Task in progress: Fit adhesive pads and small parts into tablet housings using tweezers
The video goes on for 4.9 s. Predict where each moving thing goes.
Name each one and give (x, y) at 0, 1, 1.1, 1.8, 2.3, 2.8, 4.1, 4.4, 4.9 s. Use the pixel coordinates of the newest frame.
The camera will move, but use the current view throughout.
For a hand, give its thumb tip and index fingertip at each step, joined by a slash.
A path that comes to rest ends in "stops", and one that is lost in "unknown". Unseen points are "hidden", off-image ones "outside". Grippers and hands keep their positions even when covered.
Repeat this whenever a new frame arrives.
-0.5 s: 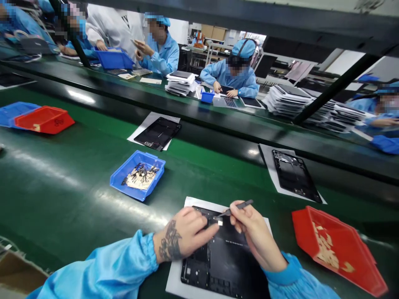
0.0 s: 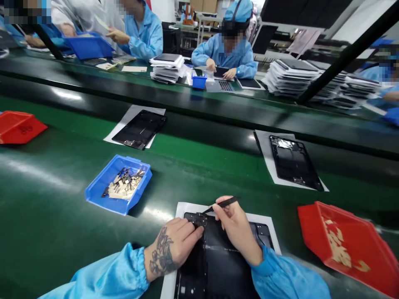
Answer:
black tweezers: (221, 205) (220, 205) (220, 205) (220, 205) (220, 206) (220, 207) (225, 209) stops
left hand: (198, 234)/(204, 228) (196, 235)/(203, 231) (195, 235)/(202, 231) (196, 235)/(203, 232) (195, 234)/(201, 228) (196, 232)/(198, 217) (196, 231)/(197, 217) (197, 231)/(199, 217) (198, 234)/(204, 218)
right hand: (215, 204)/(217, 202) (212, 205)/(215, 204) (212, 205)/(214, 204) (212, 205)/(215, 205) (212, 207)/(215, 205) (211, 209)/(214, 208) (215, 207)/(219, 209) stops

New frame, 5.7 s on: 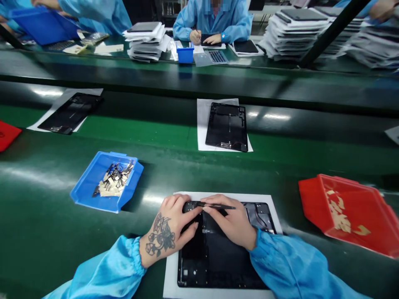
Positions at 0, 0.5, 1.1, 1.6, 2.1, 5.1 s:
black tweezers: (215, 206) (213, 204) (226, 191) (225, 192) (245, 176) (344, 117)
black tablet housing on white sheet: (227, 126) (227, 126) (227, 126) (227, 126) (227, 126) (298, 112)
left hand: (194, 222)/(202, 208) (186, 212)/(194, 210) (190, 216)/(202, 203) (190, 215)/(201, 204) (189, 212)/(198, 204) (199, 82)/(197, 68)
right hand: (206, 207)/(204, 203) (206, 205)/(204, 206) (217, 188)/(219, 192) (216, 189)/(218, 193) (238, 170)/(230, 176) (367, 121)/(353, 117)

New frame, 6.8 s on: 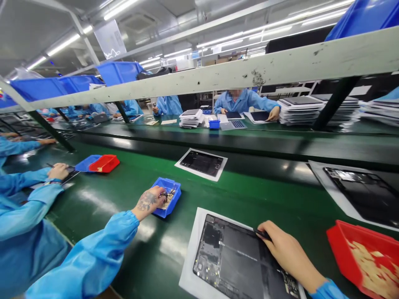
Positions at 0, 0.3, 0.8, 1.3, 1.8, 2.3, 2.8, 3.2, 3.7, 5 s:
black tweezers: (263, 235) (264, 236) (271, 234) (293, 264) outside outside outside outside outside outside
small flex part with gold tab: hidden hidden (166, 176) (279, 237) (362, 274) outside (396, 287) (376, 257) outside outside
left hand: (165, 197)/(166, 194) (169, 192)/(166, 194) (166, 178)/(169, 174) (282, 232)/(277, 233) (369, 273)/(354, 265) outside/(397, 283) outside/(383, 286) (382, 254)/(361, 251) (390, 265)/outside outside/(398, 287)
right hand: (264, 235)/(261, 237) (264, 236)/(260, 238) (267, 232)/(263, 227) (273, 253)/(269, 251) (371, 278)/(366, 291) outside outside outside outside outside

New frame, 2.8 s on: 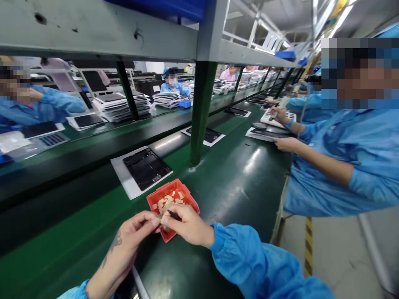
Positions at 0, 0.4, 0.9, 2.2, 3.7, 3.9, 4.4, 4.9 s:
black tweezers: (175, 216) (184, 202) (181, 203) (176, 212) hidden outside outside outside
small flex part with gold tab: (160, 219) (153, 205) (165, 203) (163, 212) outside outside outside outside
left hand: (159, 218)/(158, 224) (151, 203)/(150, 206) (159, 204)/(166, 198) (160, 212)/(162, 217) outside outside outside unknown
right hand: (163, 217)/(169, 226) (174, 201)/(176, 210) (169, 203)/(174, 210) (169, 213)/(166, 221) unknown

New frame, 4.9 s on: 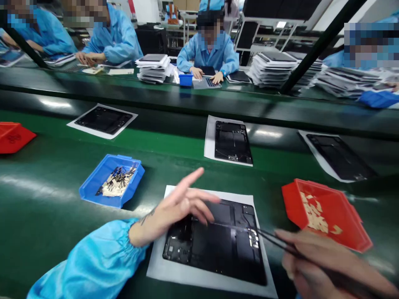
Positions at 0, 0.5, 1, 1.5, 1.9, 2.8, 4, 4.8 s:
black tweezers: (305, 257) (245, 200) (217, 183) (211, 188) (210, 189) (210, 192) (209, 191) (214, 197)
small flex part with gold tab: (240, 227) (219, 207) (196, 190) (190, 196) (189, 198) stops
left hand: (191, 198)/(203, 171) (185, 197)/(187, 194) (187, 205)/(188, 209) (179, 209)/(186, 207) (182, 213)/(189, 209) (183, 213)/(188, 211) (184, 210)/(188, 199) (186, 212)/(188, 198)
right hand: (285, 254)/(283, 246) (233, 197)/(231, 198) (209, 180)/(209, 187) (202, 186)/(204, 189) (201, 188)/(204, 191) (199, 190)/(201, 193) (198, 191)/(201, 193) (203, 198)/(204, 197)

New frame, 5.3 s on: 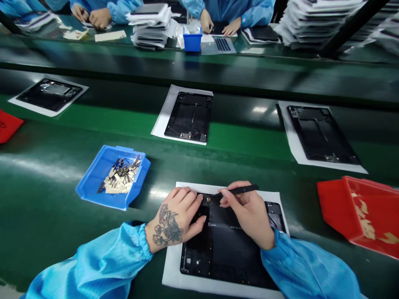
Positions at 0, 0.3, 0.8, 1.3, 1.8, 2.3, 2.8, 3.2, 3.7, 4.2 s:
black tweezers: (237, 191) (236, 189) (236, 187) (236, 187) (236, 188) (236, 192) (239, 195) (236, 187) (226, 197) (223, 202)
left hand: (204, 216)/(203, 197) (203, 215)/(203, 196) (202, 219)/(207, 205) (201, 218)/(207, 206) (202, 217)/(206, 207) (203, 215)/(208, 197) (206, 216)/(211, 197) (203, 219)/(212, 200) (202, 216)/(212, 202) (202, 216)/(209, 204)
right hand: (224, 191)/(228, 189) (225, 188)/(230, 187) (224, 187)/(229, 186) (223, 187)/(228, 187) (224, 188)/(228, 188) (222, 191)/(226, 191) (225, 192)/(228, 193) (226, 188)/(228, 184) (217, 198)/(214, 197) (215, 201)/(210, 200)

